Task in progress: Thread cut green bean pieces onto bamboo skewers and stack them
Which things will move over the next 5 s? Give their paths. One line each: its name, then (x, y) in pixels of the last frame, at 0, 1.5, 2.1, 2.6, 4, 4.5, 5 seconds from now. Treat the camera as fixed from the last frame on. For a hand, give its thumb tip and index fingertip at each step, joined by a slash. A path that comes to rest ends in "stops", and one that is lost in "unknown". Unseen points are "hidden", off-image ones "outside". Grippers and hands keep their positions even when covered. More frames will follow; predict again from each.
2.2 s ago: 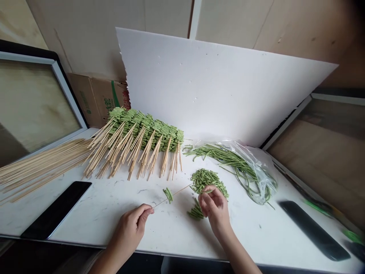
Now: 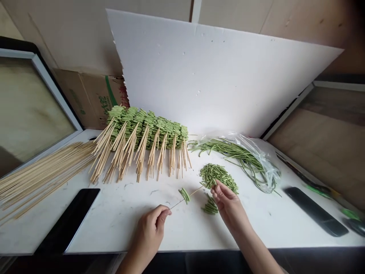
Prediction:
cut green bean piece: (214, 184) (209, 197) (208, 201) (192, 205) hidden hidden hidden
right hand: (216, 186)/(214, 182) (215, 196)/(208, 194) (216, 201)/(207, 199) (195, 211)/(191, 206) (197, 212)/(197, 218) (224, 180)/(223, 178) (220, 201)/(217, 201)

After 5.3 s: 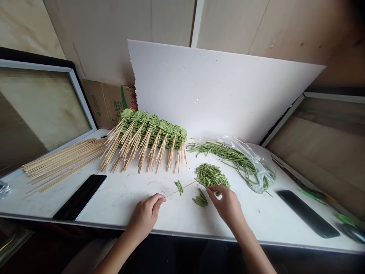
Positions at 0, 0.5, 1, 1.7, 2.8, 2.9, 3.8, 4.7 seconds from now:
bamboo skewer with green bean pieces: (180, 189) (183, 193) (183, 195) (183, 197) (182, 191) (183, 192) (183, 193) (180, 188)
cut green bean piece: hidden (207, 187) (205, 188) (187, 195) hidden hidden hidden hidden
right hand: (206, 190)/(207, 193) (211, 184)/(204, 185) (209, 186)/(204, 187) (189, 196)/(186, 198) (207, 185)/(204, 186) (210, 183)/(205, 184) (208, 184)/(203, 186) (202, 186)/(198, 184)

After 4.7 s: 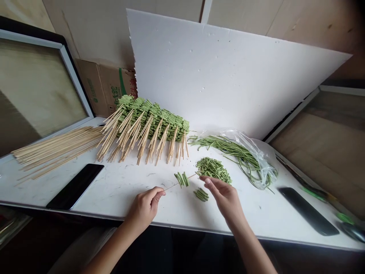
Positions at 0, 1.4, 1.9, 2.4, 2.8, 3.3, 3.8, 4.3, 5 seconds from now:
bamboo skewer with green bean pieces: (181, 181) (185, 187) stops
right hand: (206, 180)/(201, 178) (214, 180)/(207, 180) (212, 182)/(207, 183) (210, 182)/(205, 182) (212, 182)/(207, 178) (215, 181)/(214, 175) (213, 182)/(211, 177) stops

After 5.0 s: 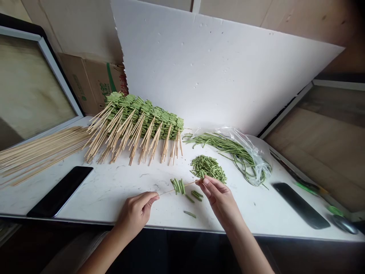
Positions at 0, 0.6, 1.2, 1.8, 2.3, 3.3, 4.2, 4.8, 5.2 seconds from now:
cut green bean piece: (203, 179) (201, 181) (186, 189) hidden hidden hidden hidden hidden hidden
right hand: (206, 180)/(204, 176) (203, 181)/(200, 181) (188, 191)/(187, 188) (203, 180)/(198, 179) (201, 183)/(204, 177) (210, 180)/(206, 178) (208, 180)/(204, 178) (207, 180)/(203, 179) (206, 181)/(202, 182)

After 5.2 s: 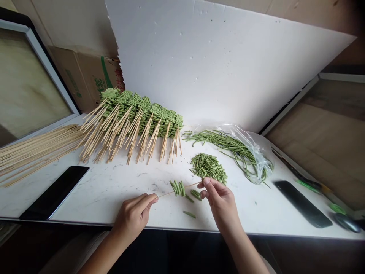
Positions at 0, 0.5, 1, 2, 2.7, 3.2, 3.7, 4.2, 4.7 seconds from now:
cut green bean piece: (202, 180) (196, 182) hidden hidden hidden hidden hidden hidden hidden
cut green bean piece: (190, 214) (190, 214) (190, 214) (207, 182) (206, 182) (204, 182) (197, 182) hidden hidden
right hand: (206, 181)/(201, 182) (197, 185)/(194, 191) (198, 185)/(196, 184) (210, 182)/(206, 179) (210, 180)/(204, 182) (208, 182)/(202, 182) (198, 185)/(193, 187) (199, 187)/(197, 186) (190, 196)/(189, 197)

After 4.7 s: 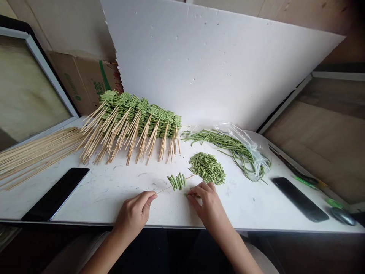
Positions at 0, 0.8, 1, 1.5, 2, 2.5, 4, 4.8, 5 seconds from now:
cut green bean piece: (188, 195) (203, 181) (204, 180) (202, 180) (199, 180) (199, 180) hidden hidden hidden
right hand: (188, 194)/(188, 195) (207, 178)/(201, 179) (207, 178)/(201, 179) (205, 179)/(200, 180) (202, 180)/(197, 180) (202, 180)/(196, 181) (195, 189)/(195, 190) (196, 195)/(192, 195) (197, 193)/(193, 193)

